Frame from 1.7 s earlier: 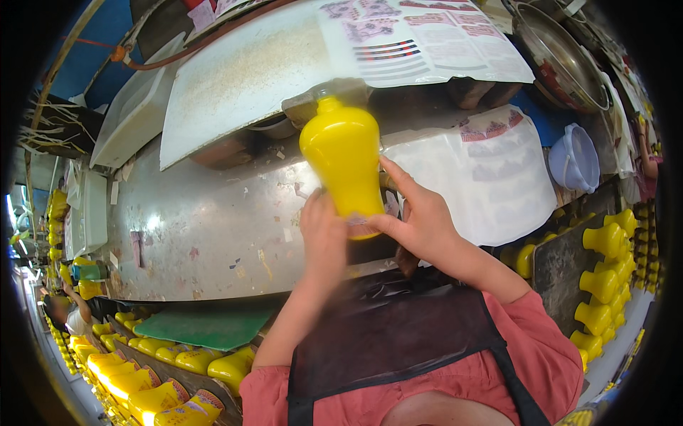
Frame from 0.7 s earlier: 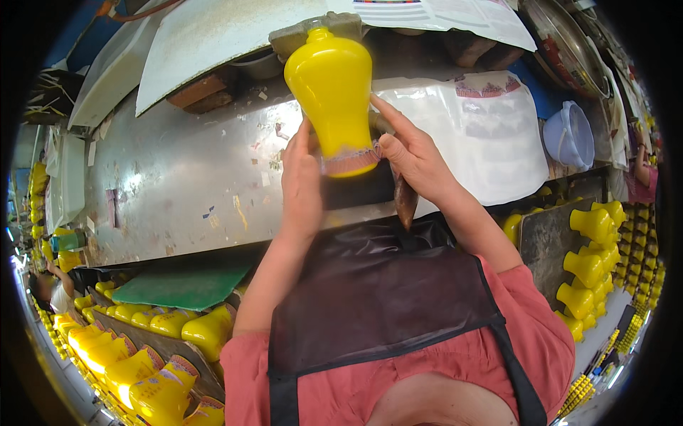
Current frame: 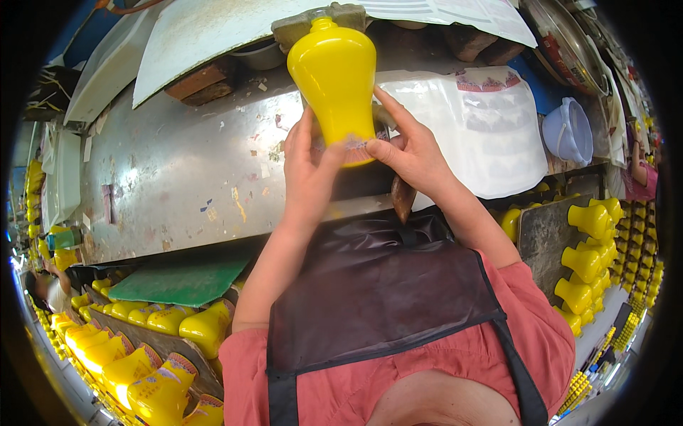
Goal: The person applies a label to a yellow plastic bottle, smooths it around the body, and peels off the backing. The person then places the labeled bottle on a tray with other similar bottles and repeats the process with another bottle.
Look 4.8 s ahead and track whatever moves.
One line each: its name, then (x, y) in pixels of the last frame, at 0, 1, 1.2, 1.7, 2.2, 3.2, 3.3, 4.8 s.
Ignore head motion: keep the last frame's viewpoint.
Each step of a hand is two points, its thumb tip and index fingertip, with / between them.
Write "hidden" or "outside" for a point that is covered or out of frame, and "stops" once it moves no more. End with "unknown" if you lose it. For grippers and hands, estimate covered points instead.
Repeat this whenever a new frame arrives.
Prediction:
brown flat scraper: (402, 193) (399, 195) (400, 195) (411, 167) (365, 110) (363, 111) (363, 114) (394, 123)
left hand: (338, 141)/(309, 107) (340, 151)/(316, 112) (342, 151)/(317, 112) (340, 150)/(312, 112) (346, 152)/(314, 106) (310, 153)/(307, 151) (309, 152)/(305, 150) (361, 186)/(331, 142)
right hand: (371, 148)/(376, 90) (368, 144)/(377, 90) (369, 144)/(376, 91) (397, 111)/(386, 89) (373, 132)/(358, 112) (374, 142)/(357, 126) (373, 145)/(356, 130) (389, 127)/(393, 104)

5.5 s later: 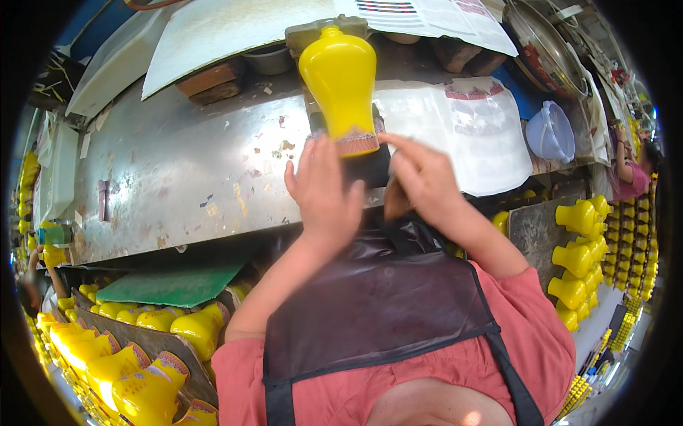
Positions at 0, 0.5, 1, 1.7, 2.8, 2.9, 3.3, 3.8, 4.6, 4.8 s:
brown flat scraper: (396, 198) (393, 220) (378, 185) (376, 188) (401, 179) (400, 180) (400, 181) (387, 184) (399, 181) (393, 179)
pink patterned label strip: (354, 142) (355, 143) (357, 138) (360, 128) (344, 141) (347, 142) (351, 138) (350, 137) (346, 142) (347, 143)
left hand: (354, 186)/(327, 142) (357, 185)/(332, 140) (356, 181)/(329, 138) (355, 161)/(338, 137) (363, 144)/(328, 88) (357, 143)/(323, 88) (360, 151)/(323, 93) (345, 132)/(314, 102) (328, 131)/(301, 97) (332, 122)/(303, 90)
right hand: (395, 154)/(383, 137) (380, 179)/(385, 128) (353, 152)/(379, 91) (353, 138)/(378, 82) (366, 138)/(369, 110) (368, 140)/(371, 117) (370, 138)/(376, 139) (358, 135)/(362, 114) (366, 131)/(361, 105) (358, 134)/(357, 109)

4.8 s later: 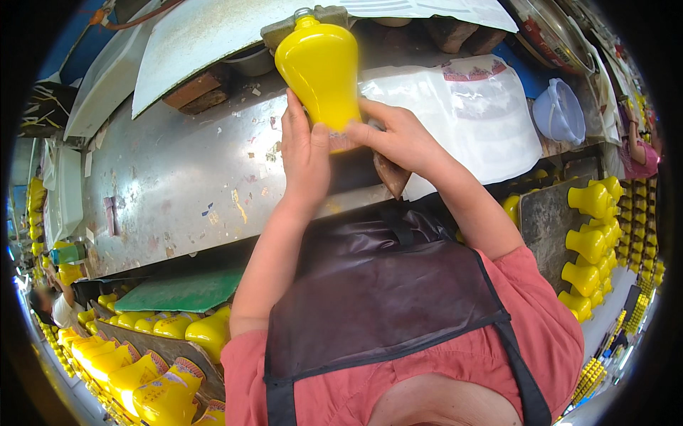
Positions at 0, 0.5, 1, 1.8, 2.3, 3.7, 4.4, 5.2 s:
brown flat scraper: (392, 174) (382, 175) (395, 174) (396, 174) (397, 174) (345, 108) (365, 105) (343, 100)
left hand: (321, 121)/(290, 89) (325, 122)/(289, 90) (327, 124)/(292, 92) (339, 132)/(292, 89) (333, 136)/(294, 94) (351, 146)/(297, 96) (341, 153)/(302, 102) (342, 146)/(293, 103)
right hand: (349, 130)/(348, 103) (347, 127)/(351, 111) (353, 129)/(347, 101) (355, 129)/(348, 103) (358, 128)/(347, 100) (357, 118)/(340, 101) (381, 112)/(377, 87) (354, 115)/(350, 89)

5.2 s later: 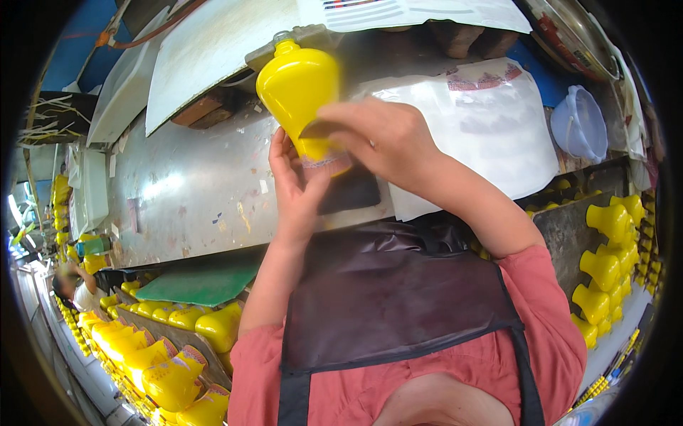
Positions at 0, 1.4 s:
brown flat scraper: (322, 128) (365, 167)
left hand: (328, 170)/(286, 125) (335, 152)/(296, 105)
right hand: (337, 141)/(327, 118) (371, 156)/(379, 135)

